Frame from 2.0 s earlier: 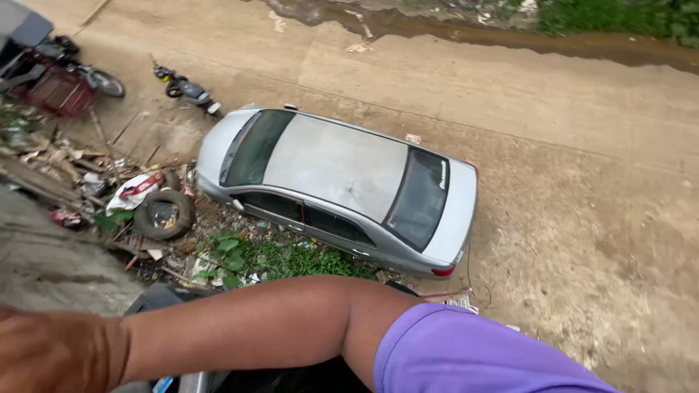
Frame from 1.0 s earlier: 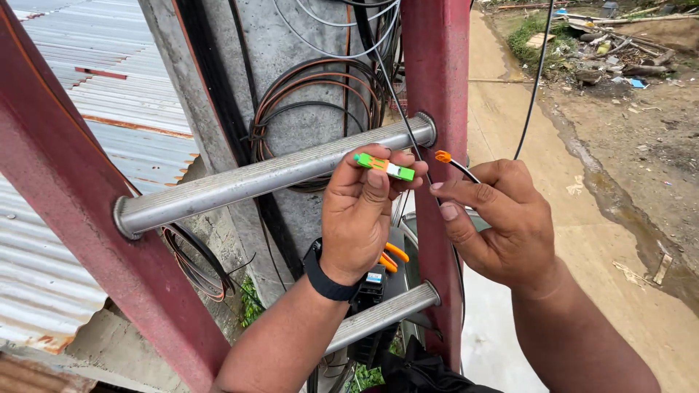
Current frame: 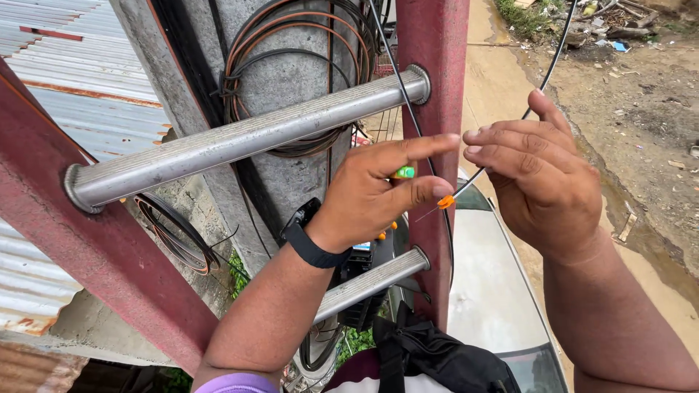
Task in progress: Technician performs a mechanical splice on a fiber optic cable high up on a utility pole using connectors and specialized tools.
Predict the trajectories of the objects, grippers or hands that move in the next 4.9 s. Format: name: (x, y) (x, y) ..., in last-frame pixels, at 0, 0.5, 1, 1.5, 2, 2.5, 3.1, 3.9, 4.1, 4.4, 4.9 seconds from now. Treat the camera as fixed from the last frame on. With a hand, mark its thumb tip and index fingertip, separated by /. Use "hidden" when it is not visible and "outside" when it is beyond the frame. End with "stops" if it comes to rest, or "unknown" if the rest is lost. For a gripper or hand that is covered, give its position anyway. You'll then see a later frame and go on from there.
green and orange fiber connector: (403, 172) (330, 255) (288, 199) (249, 148) (263, 145) (183, 144) (281, 118) (250, 126) (243, 124) (248, 125) (250, 130)
black fiber cable with orange clip: (446, 202) (393, 220) (373, 204) (366, 131) (357, 133) (365, 116) (351, 139) (340, 106) (344, 108) (322, 113) (303, 115)
left hand: (449, 192)/(456, 151) (349, 256)/(348, 245) (285, 211)/(284, 177) (267, 158)/(256, 113) (346, 171)/(329, 136) (189, 154)/(174, 97) (273, 143)/(260, 108) (232, 163)/(224, 135) (223, 160)/(214, 130) (231, 162)/(218, 129) (231, 166)/(219, 130)
right hand: (474, 156)/(472, 152) (431, 183)/(424, 175) (408, 178)/(385, 175) (411, 123)/(405, 99) (393, 127)/(393, 107) (406, 110)/(399, 92) (364, 122)/(364, 100) (370, 122)/(361, 94) (377, 120)/(367, 89) (355, 127)/(343, 98) (337, 122)/(323, 100)

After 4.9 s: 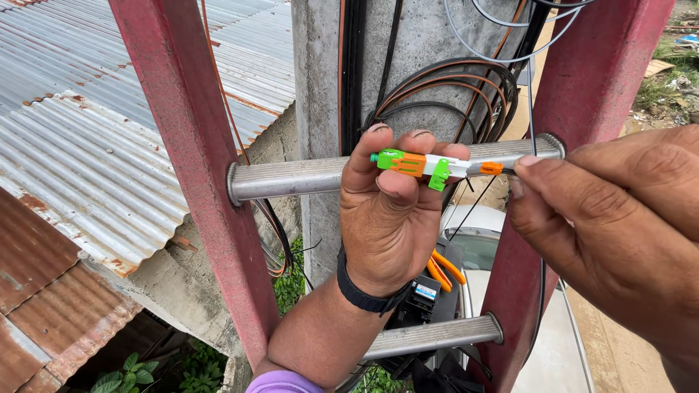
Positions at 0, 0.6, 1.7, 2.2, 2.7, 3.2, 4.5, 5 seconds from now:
green and orange fiber connector: (422, 165) (427, 165) (439, 170) (421, 170) (425, 177) stops
black fiber cable with orange clip: (491, 168) (489, 167) (480, 176) (468, 179) (462, 183) (469, 178) (474, 182) (471, 185)
left hand: (391, 193)/(389, 155) (398, 195)/(392, 154) (411, 193)/(405, 158) (403, 177)/(397, 156) (408, 187)/(395, 168) (415, 184)/(404, 165) (426, 191)/(415, 158) (423, 192)/(411, 164)
right hand: (524, 184)/(530, 163) (529, 180)/(530, 165) (525, 191)/(515, 168) (500, 202)/(503, 176) (492, 206)/(497, 179) (511, 198)/(503, 172) (491, 200)/(494, 174) (490, 197)/(492, 175)

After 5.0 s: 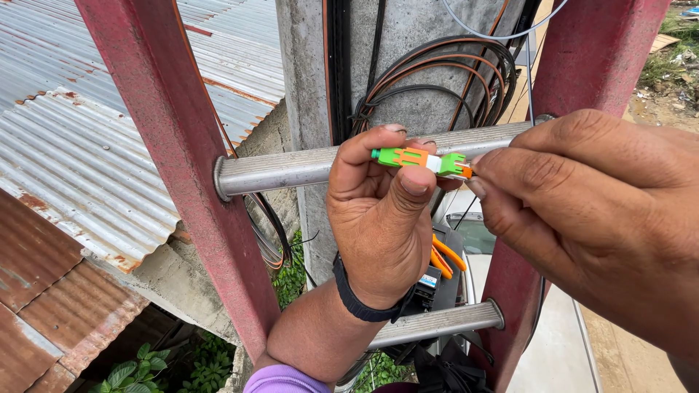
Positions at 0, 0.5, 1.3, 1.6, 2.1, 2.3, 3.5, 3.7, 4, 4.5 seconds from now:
green and orange fiber connector: (421, 160) (422, 155) (402, 137) (407, 138) (416, 144) (419, 145) (434, 152) stops
black fiber cable with orange clip: (465, 171) (467, 166) (501, 166) (498, 165) (496, 159) (499, 159) (488, 163) (486, 162) (481, 166) (480, 167)
left hand: (414, 180)/(401, 151) (415, 174)/(405, 148) (380, 154)/(378, 125) (385, 155)/(382, 125) (395, 165)/(388, 131) (400, 167)/(391, 134) (417, 176)/(405, 143) stops
right hand: (486, 183)/(487, 159) (484, 178)/(488, 157) (525, 199)/(528, 160) (520, 201)/(524, 160) (520, 189)/(523, 153) (523, 188)/(523, 153) (520, 183)/(514, 156) (521, 186)/(514, 156) (512, 188)/(503, 155) (513, 193)/(503, 157)

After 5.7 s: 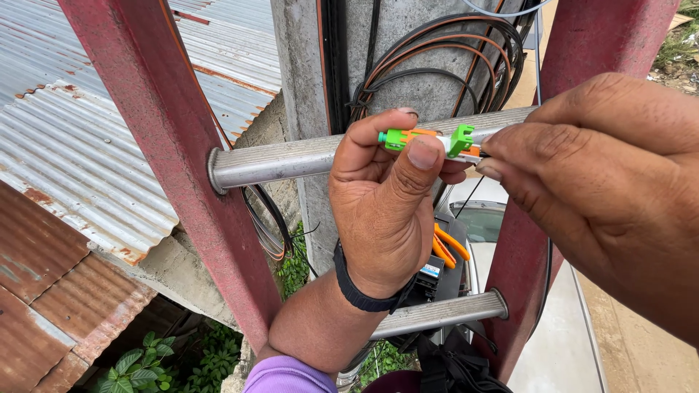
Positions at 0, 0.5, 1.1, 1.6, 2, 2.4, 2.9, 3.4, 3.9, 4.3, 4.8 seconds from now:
green and orange fiber connector: (430, 139) (409, 120) (458, 140) (503, 143) (501, 143) (480, 148) (444, 155) (432, 139) (399, 126) (411, 128) (414, 133)
black fiber cable with orange clip: (472, 152) (528, 142) (506, 147) (527, 101) (527, 132) (493, 163) (501, 146) (495, 172) (497, 161) (495, 161) (491, 153)
left hand: (420, 153)/(412, 137) (390, 136)/(383, 90) (454, 156)/(445, 134) (504, 161)/(495, 132) (499, 156)/(501, 117) (479, 146)/(491, 120) (447, 173)/(432, 131) (435, 163)/(402, 103) (385, 142)/(376, 105) (394, 151)/(381, 115) (398, 158)/(385, 119)
right hand: (493, 171)/(496, 137) (562, 175)/(565, 135) (498, 146)/(533, 129) (523, 122)/(547, 115) (521, 131)/(564, 119) (503, 153)/(525, 144) (497, 161)/(536, 144) (492, 177)/(530, 154) (516, 169)/(537, 153) (508, 172)/(525, 157) (508, 169)/(521, 154)

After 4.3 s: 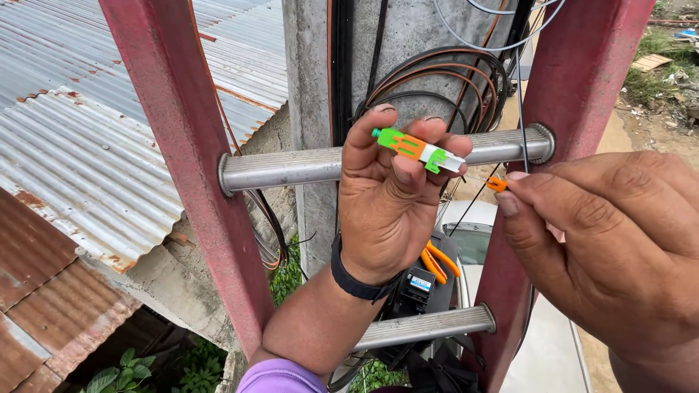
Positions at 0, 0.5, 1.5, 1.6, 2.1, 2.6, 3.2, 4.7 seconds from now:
green and orange fiber connector: (419, 151) (423, 155) (424, 155) (423, 155) (430, 160) (431, 169) (437, 173) (442, 160)
black fiber cable with orange clip: (497, 184) (493, 177) (481, 173) (478, 172) (473, 176) (471, 186) (475, 191) (478, 176)
left hand: (403, 171)/(392, 137) (407, 177)/(396, 141) (410, 178)/(396, 139) (412, 179)/(396, 138) (416, 183)/(401, 142) (421, 189)/(406, 155) (423, 195)/(409, 153) (425, 169)/(429, 133)
right hand: (509, 195)/(524, 182) (508, 193)/(520, 180) (501, 190)/(511, 178) (500, 191)/(510, 178) (496, 190)/(507, 182) (493, 200)/(502, 192) (487, 212)/(505, 196) (495, 189)/(508, 179)

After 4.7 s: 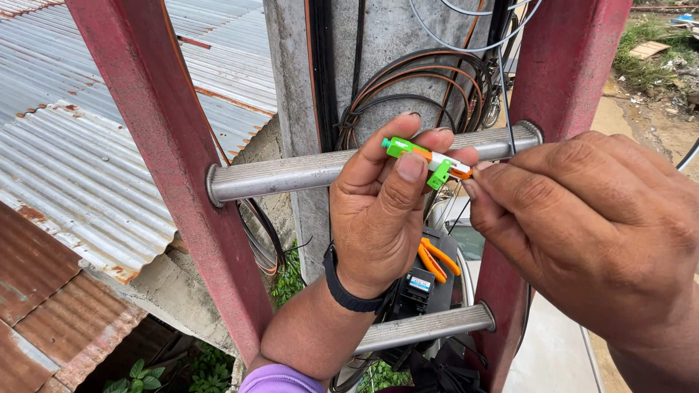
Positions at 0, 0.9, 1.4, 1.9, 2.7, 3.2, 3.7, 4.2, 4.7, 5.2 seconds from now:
green and orange fiber connector: (427, 157) (430, 156) (421, 155) (395, 138) (457, 216) (467, 168) (382, 187) hidden hidden hidden
black fiber cable with orange clip: (461, 172) (463, 172) (465, 172) (515, 169) (549, 185) (525, 182) (534, 184) (508, 165) (525, 150) (506, 146)
left hand: (410, 167)/(413, 130) (417, 165)/(420, 141) (413, 164)/(414, 135) (368, 152)/(381, 132) (470, 221)/(480, 209) (530, 197)/(524, 170) (423, 218)/(434, 185) (359, 316)/(365, 297) (349, 319)/(354, 294) (348, 324)/(351, 295)
right hand: (479, 184)/(490, 174) (479, 191)/(489, 171) (483, 187)/(493, 168) (521, 187)/(538, 166) (540, 181)/(566, 185) (518, 184)/(544, 178) (526, 181)/(548, 181) (511, 164)/(520, 166) (530, 153)/(539, 151) (516, 146)/(523, 147)

